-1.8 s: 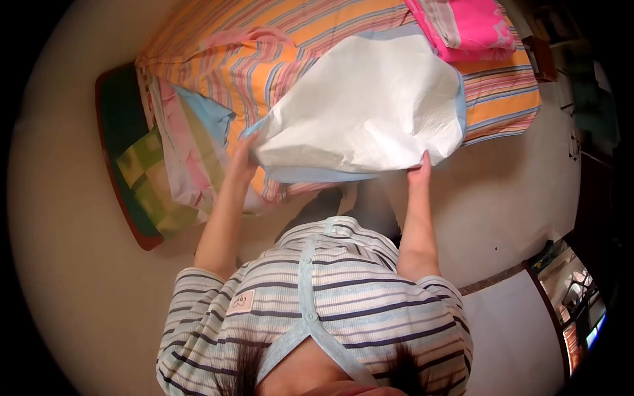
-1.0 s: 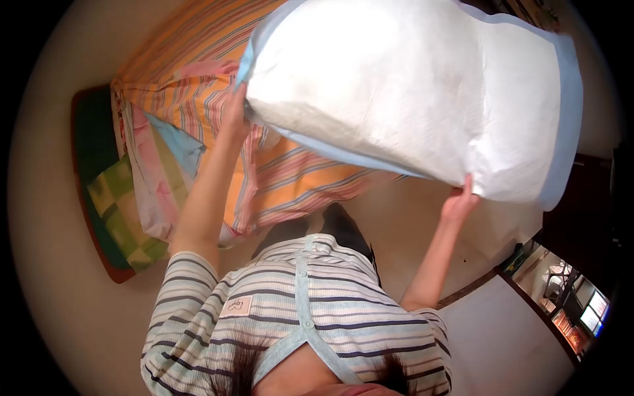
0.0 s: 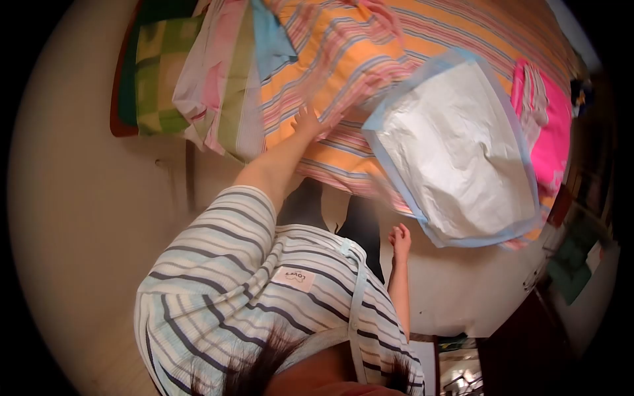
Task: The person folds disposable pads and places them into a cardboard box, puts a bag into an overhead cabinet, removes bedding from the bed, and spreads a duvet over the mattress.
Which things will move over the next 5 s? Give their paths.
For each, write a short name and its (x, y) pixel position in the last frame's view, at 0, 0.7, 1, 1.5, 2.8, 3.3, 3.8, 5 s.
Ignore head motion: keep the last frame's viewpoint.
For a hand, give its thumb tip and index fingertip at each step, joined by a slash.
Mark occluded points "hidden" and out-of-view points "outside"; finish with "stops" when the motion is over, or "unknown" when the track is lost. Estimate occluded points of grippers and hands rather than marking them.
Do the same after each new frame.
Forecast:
bluish-white disposable pad with blue border: (271, 42) (271, 42) (274, 14) (223, 44) (227, 76) (235, 85) (253, 84) (270, 69)
orange striped bed sheet: (367, 64) (291, 61) (240, 64) (290, 23) (222, 31) (391, 13) (468, 40) (505, 62)
left hand: (330, 120)/(307, 96) (264, 76)/(259, 66) (249, 23)/(236, 19) (169, 56)/(173, 52) (313, 9)/(311, 12) (228, 68)/(231, 71) (291, 65)/(273, 54) (245, 46)/(248, 47)
right hand: (397, 226)/(401, 222) (316, 101)/(313, 95) (252, 111)/(260, 90) unknown

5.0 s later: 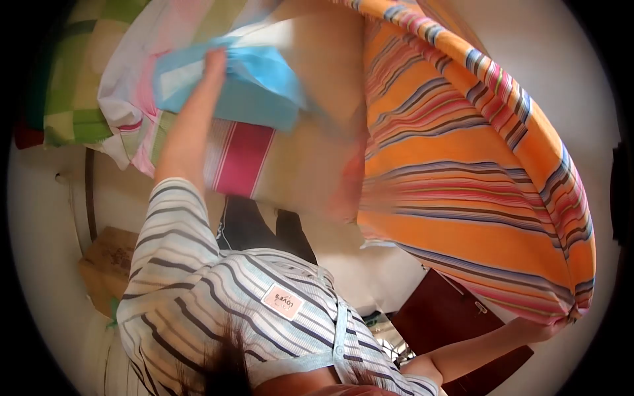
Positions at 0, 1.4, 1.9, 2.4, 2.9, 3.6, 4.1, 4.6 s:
cream-white disposable pad with blue border: hidden (380, 196) (441, 217) (396, 180) (380, 186) (425, 211) (392, 190) (389, 197)
bluish-white disposable pad with blue border: (233, 77) hidden hidden (326, 151) (346, 117) stops
orange striped bed sheet: (471, 163) (409, 64) stops
left hand: (220, 46)/(222, 48) (452, 206)/(446, 204) (483, 214)/(484, 201) (343, 103)/(338, 91) (328, 166)/(321, 158) (389, 166)/(392, 165) (380, 160)/(382, 151) (392, 205)/(392, 201)
right hand: (563, 302)/(577, 297) (405, 207)/(394, 189) (445, 236)/(444, 235) (411, 212)/(410, 213) (400, 211)/(399, 214) (459, 249)/(459, 243) (403, 247)/(402, 245) (399, 198)/(412, 186)

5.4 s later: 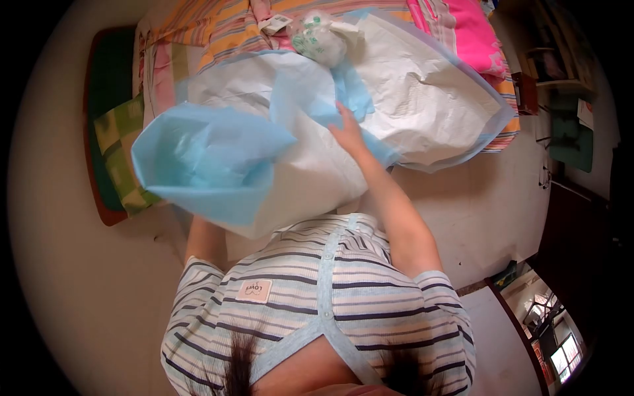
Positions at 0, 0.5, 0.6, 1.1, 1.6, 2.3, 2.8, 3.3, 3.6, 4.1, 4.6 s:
cream-white disposable pad with blue border: (263, 158) (223, 173) (218, 164) (278, 133) (392, 139) (417, 96) (406, 97) (440, 100) (447, 87) (437, 77) (437, 77)
bluish-white disposable pad with blue border: (233, 81) (233, 81) (233, 81) (233, 81) (233, 81) (233, 81) (233, 81) (233, 81) (233, 81) (300, 113) (278, 110)
left hand: (232, 167)/(236, 165) (112, 262)/(116, 262) (91, 269)/(92, 262) (122, 155)/(113, 144) (251, 44)/(268, 20) (352, 24)/(356, 12) (361, 120)/(341, 116) (364, 119)/(348, 130) (374, 124)/(363, 131) (349, 120)/(340, 109) (326, 128)/(322, 128)
right hand: (329, 124)/(337, 99) (321, 78)/(336, 54) (315, 75)/(318, 60) (437, 114)/(431, 116) (514, 175)/(512, 172) (497, 128)/(497, 131) (484, 134)/(485, 136) (542, 128)/(546, 127) (565, 93)/(569, 88) (537, 86)/(546, 81) (408, 153)/(404, 148)

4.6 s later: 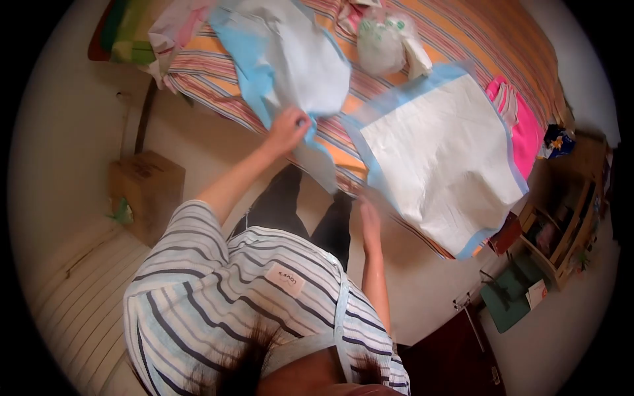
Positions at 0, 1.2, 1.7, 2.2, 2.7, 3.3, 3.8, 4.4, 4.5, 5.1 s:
bluish-white disposable pad with blue border: (285, 69) (300, 148) (314, 233) (346, 307) (440, 348) (509, 244) (481, 191) (457, 191) (456, 192) (480, 217)
left hand: (310, 122)/(307, 118) (336, 116)/(372, 110) (320, 156)/(338, 166) (350, 161)/(358, 141) (367, 119)/(381, 108) (447, 103)/(455, 72) (423, 95)/(424, 71) (402, 114)/(400, 110) (400, 108)/(395, 106) (439, 242)/(459, 230)
right hand: (363, 202)/(364, 194) (339, 229)/(343, 219) (346, 332)/(354, 330) outside outside (528, 279)/(538, 275) (503, 235)/(514, 236) (439, 247)/(433, 244) (440, 246)/(435, 243) (458, 237)/(460, 240)

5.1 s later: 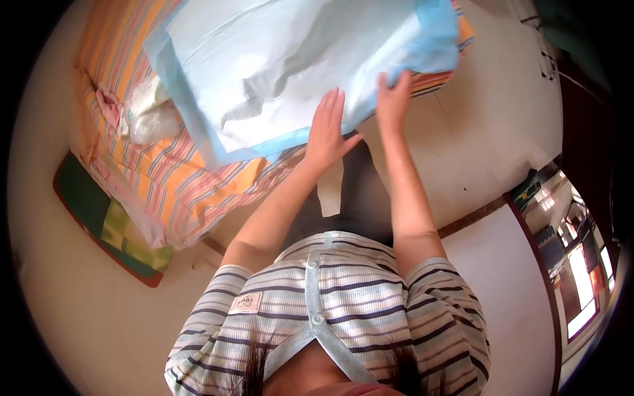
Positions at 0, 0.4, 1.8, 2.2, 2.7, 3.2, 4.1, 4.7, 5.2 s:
cream-white disposable pad with blue border: hidden (384, 53) (403, 65) (422, 71) (446, 90) (451, 90) hidden hidden hidden
bluish-white disposable pad with blue border: (302, 64) (275, 64) (290, 56) (297, 63) (309, 64) (278, 73) (146, 286) (125, 347) (185, 201)
left hand: (352, 127)/(340, 91) (330, 76)/(328, 62) (344, 70)/(344, 67) (359, 101)/(366, 82) (386, 163)/(401, 143) (382, 154)/(388, 131) (147, 243)/(142, 235) (123, 345)/(119, 347) (212, 242)/(206, 244)
right hand: (380, 75)/(393, 70) (387, 74)/(394, 68) (406, 79)/(394, 69) (398, 110)/(408, 105) (428, 115)/(422, 108) (413, 106)/(409, 108) unknown

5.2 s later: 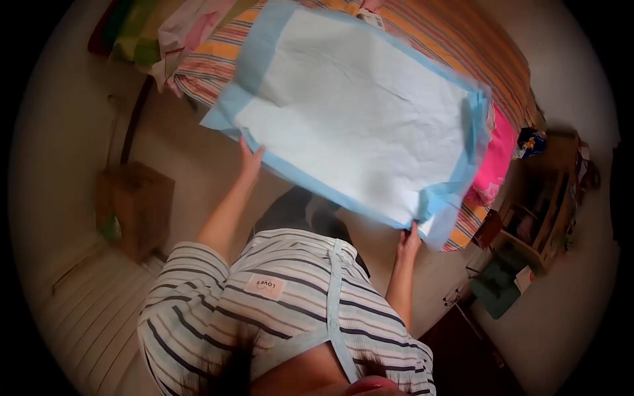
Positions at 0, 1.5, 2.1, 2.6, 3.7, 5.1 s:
bluish-white disposable pad with blue border: (352, 114) (332, 102) (328, 99) (326, 103) (303, 113) (312, 120)
left hand: (265, 138)/(245, 125) (288, 130)/(279, 104) (307, 131)/(308, 113) (284, 132)/(270, 126) (233, 141)/(237, 140) (236, 124)/(240, 127)
right hand: (415, 217)/(418, 215) (299, 120)/(300, 116) (306, 111)/(312, 108) (332, 106)/(332, 111) (258, 150)/(249, 140) (251, 155)/(253, 140)

